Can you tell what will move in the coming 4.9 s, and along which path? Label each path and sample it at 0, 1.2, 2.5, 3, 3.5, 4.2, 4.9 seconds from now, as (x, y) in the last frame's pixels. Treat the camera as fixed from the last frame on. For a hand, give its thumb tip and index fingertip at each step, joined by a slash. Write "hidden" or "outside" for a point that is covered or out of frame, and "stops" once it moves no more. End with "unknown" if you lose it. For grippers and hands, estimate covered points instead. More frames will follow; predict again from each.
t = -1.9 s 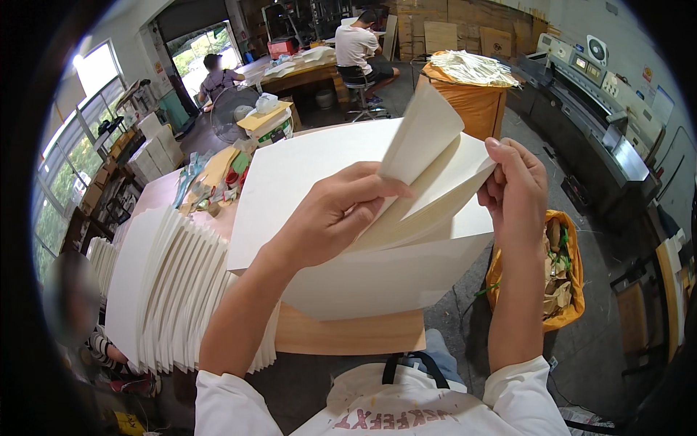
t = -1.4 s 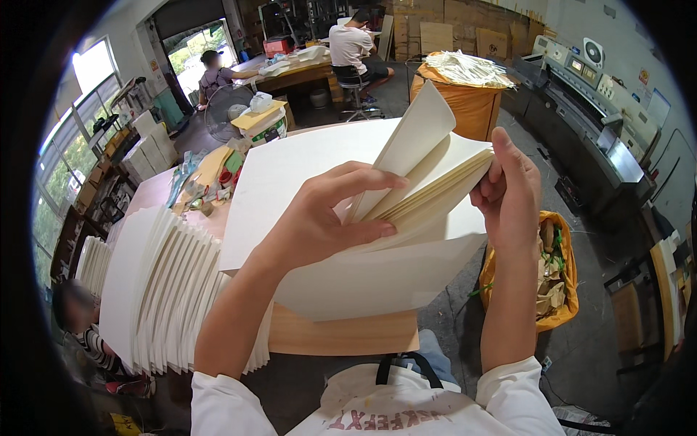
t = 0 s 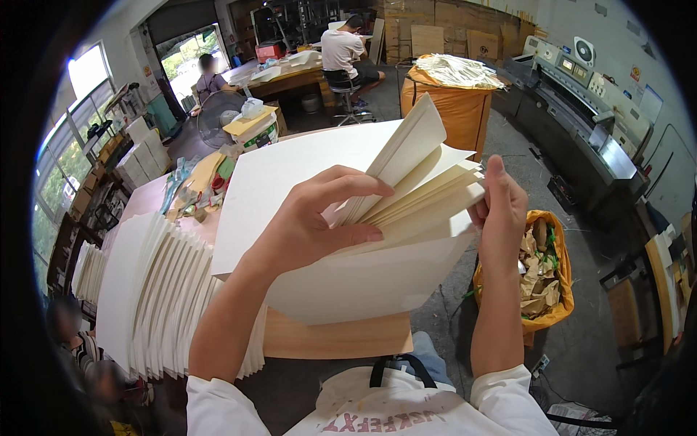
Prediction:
batch of white paper sheets: (344, 177) (341, 174) (332, 174) (331, 174) (330, 175) (331, 177) (340, 174)
left hand: (373, 237)/(389, 194) (386, 225)/(397, 188) (380, 216)/(405, 188) (387, 223)/(406, 184) (386, 230)/(412, 189) (389, 237)/(407, 198) (393, 232)/(400, 190)
right hand: (490, 160)/(481, 201) (464, 218)/(480, 233) (458, 155)/(467, 189) (467, 150)/(471, 187) (468, 152)/(473, 186) (483, 180)/(486, 204) (422, 250)/(423, 227)

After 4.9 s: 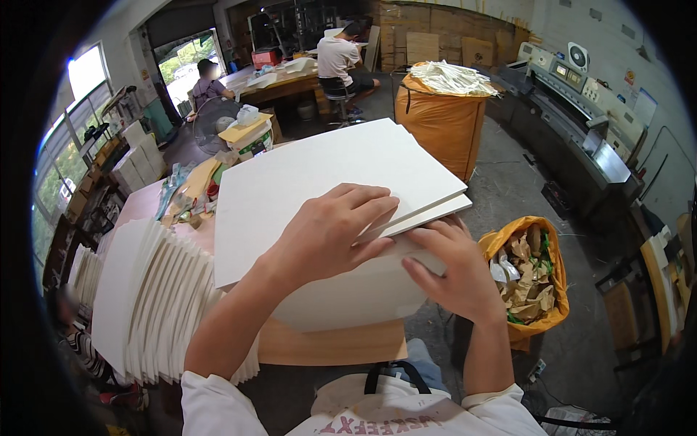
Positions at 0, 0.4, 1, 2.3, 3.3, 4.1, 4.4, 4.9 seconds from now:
batch of white paper sheets: (335, 183) (334, 184) (329, 182) (330, 183) (330, 184) (328, 191) (325, 228) (317, 231)
left hand: (387, 240)/(394, 199) (392, 229)/(415, 184) (395, 250)/(412, 208) (387, 228)/(413, 205) (388, 246)/(409, 207) (228, 267)/(216, 245) (256, 324)/(243, 313) (254, 299)/(269, 282)
right hand: (416, 257)/(416, 235) (451, 208)/(473, 233) (462, 172)/(469, 204) (460, 171)/(464, 201) (478, 176)/(476, 206) (378, 281)/(393, 245) (388, 268)/(399, 247) (397, 267)/(412, 239)

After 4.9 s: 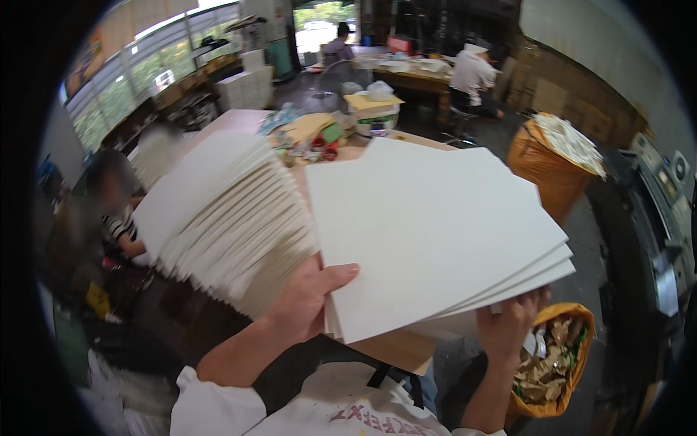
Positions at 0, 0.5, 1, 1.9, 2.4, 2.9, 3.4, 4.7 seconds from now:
batch of white paper sheets: (427, 227) (196, 164) (198, 170) stops
left hand: (350, 259)/(362, 250) (127, 240)/(137, 227) (140, 220)/(147, 216) (425, 238)/(436, 229) (471, 244)/(480, 234) (464, 269)/(491, 235) (466, 269)/(484, 245) (466, 263)/(497, 238)
right hand: (478, 291)/(500, 273) (490, 282)/(510, 257) (488, 282)/(511, 258) (547, 285)/(549, 307) (561, 236)/(554, 271) (577, 234)/(567, 266) (575, 231)/(565, 261) (577, 237)/(567, 263)

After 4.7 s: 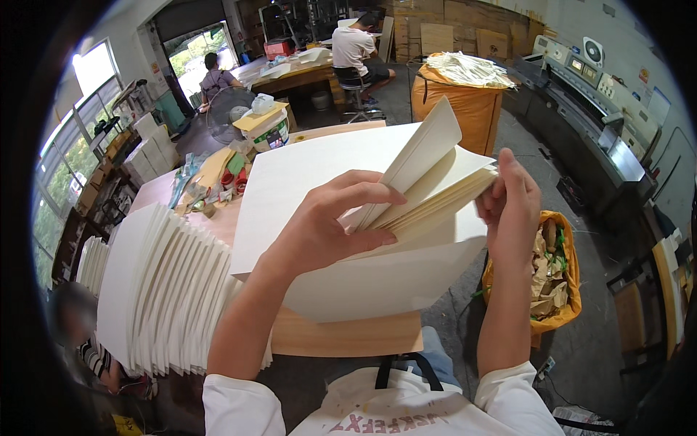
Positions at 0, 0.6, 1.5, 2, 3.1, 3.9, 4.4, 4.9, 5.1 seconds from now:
batch of white paper sheets: (355, 183) (359, 180) (352, 178) (350, 178) (352, 178) (350, 177) (353, 180) (349, 204) (352, 206)
left hand: (387, 240)/(403, 202) (391, 244)/(405, 214) (397, 223)/(415, 201) (394, 235)/(411, 200) (401, 242)/(419, 208) (397, 243)/(422, 203) (392, 248)/(423, 193) (270, 298)/(264, 291) (258, 314)/(245, 293)
right hand: (498, 159)/(499, 190) (409, 264)/(410, 237) (480, 163)/(488, 202) (489, 164)/(492, 200) (491, 162)/(494, 193) (497, 168)/(493, 195) (401, 277)/(412, 243) (402, 268)/(418, 248) (405, 264)/(419, 242)

